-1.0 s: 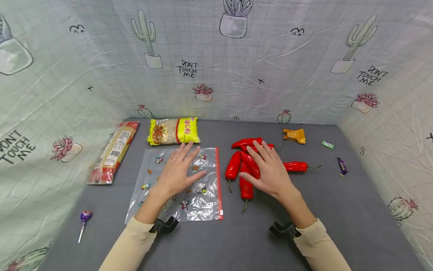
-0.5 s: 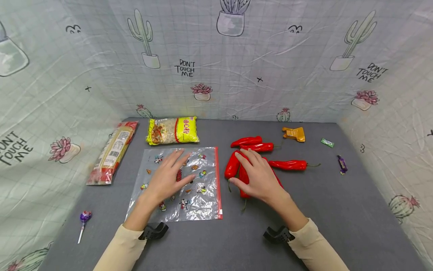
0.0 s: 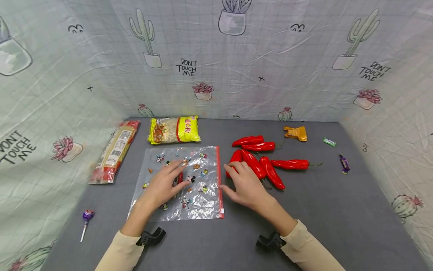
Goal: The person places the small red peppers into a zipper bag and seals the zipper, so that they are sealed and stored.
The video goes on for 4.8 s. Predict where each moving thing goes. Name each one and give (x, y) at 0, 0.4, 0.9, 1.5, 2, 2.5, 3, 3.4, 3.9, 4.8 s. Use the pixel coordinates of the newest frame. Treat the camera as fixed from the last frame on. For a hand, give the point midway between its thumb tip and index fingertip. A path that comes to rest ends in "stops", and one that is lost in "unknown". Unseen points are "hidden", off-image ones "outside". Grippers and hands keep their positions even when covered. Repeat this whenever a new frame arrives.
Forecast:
right hand: (221, 177) (216, 189) (218, 190) (218, 194) (216, 195) (215, 187) (213, 178) (214, 173) stops

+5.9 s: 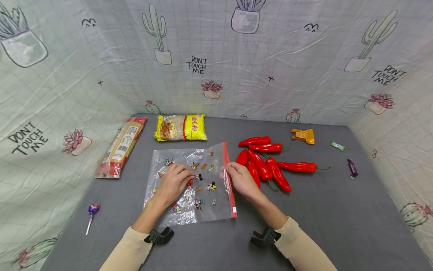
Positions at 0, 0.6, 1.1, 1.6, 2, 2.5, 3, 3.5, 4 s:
small red pepper: (254, 177) (254, 177) (254, 177) (254, 177) (254, 177) (251, 181) (251, 180) (254, 174) (237, 172)
left hand: (192, 177) (187, 173) (175, 169) (183, 174) (186, 175) stops
right hand: (223, 169) (229, 179) (232, 182) (233, 176) (247, 177) (253, 186) (256, 189) (262, 184) (248, 175)

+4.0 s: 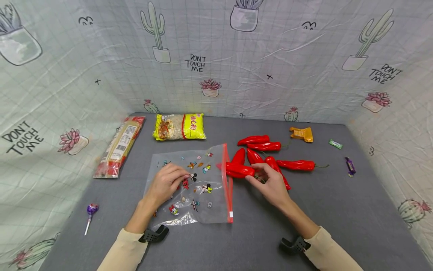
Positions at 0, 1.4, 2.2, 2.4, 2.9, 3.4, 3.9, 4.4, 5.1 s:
small red pepper: (237, 170) (203, 174) stops
small red pepper: (276, 168) (276, 168) (276, 168) (276, 173) (276, 172) (275, 170) (277, 168) (259, 175) (241, 180)
small red pepper: (296, 165) (296, 165) (296, 165) (296, 165) (306, 170) (304, 172) (301, 176) stops
right hand: (248, 173) (233, 168) (264, 158) (268, 158) (267, 160) (279, 150) (281, 154) (271, 160) (253, 175)

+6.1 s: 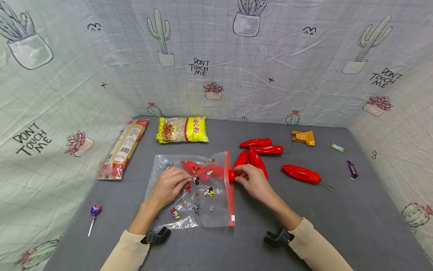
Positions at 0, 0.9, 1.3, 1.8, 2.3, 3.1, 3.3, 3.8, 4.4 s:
small red pepper: (218, 173) (233, 178) (226, 177) (212, 169) stops
right hand: (234, 176) (250, 178) (242, 177) (230, 172) (227, 167) (239, 163) (245, 164) (259, 169) (265, 173)

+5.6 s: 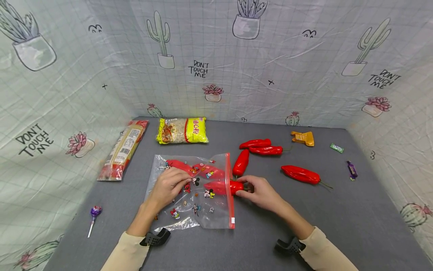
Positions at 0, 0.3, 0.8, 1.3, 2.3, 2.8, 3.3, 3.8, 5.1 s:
small red pepper: (225, 187) (219, 187) (219, 193) (213, 185) (212, 185) (207, 187) (202, 186) stops
small red pepper: (241, 163) (241, 163) (241, 163) (241, 163) (241, 163) (241, 163) (241, 163) (240, 162) (258, 167)
right hand: (235, 189) (230, 189) (230, 193) (224, 188) (222, 190) (221, 188) (227, 180) (232, 173) (265, 173)

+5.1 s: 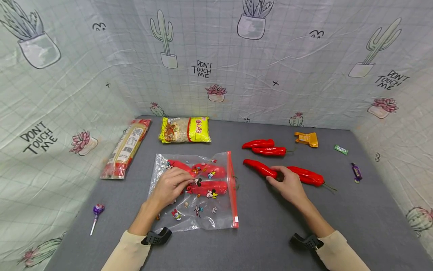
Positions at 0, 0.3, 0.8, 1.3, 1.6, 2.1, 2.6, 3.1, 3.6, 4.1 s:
small red pepper: (260, 168) (258, 180) (254, 189) (243, 190) (233, 191) (225, 192) (220, 191) (203, 195) (200, 196) (200, 196)
right hand: (267, 174) (266, 183) (263, 191) (250, 193) (240, 194) (234, 192) (234, 192) (223, 193) (225, 190) (253, 179)

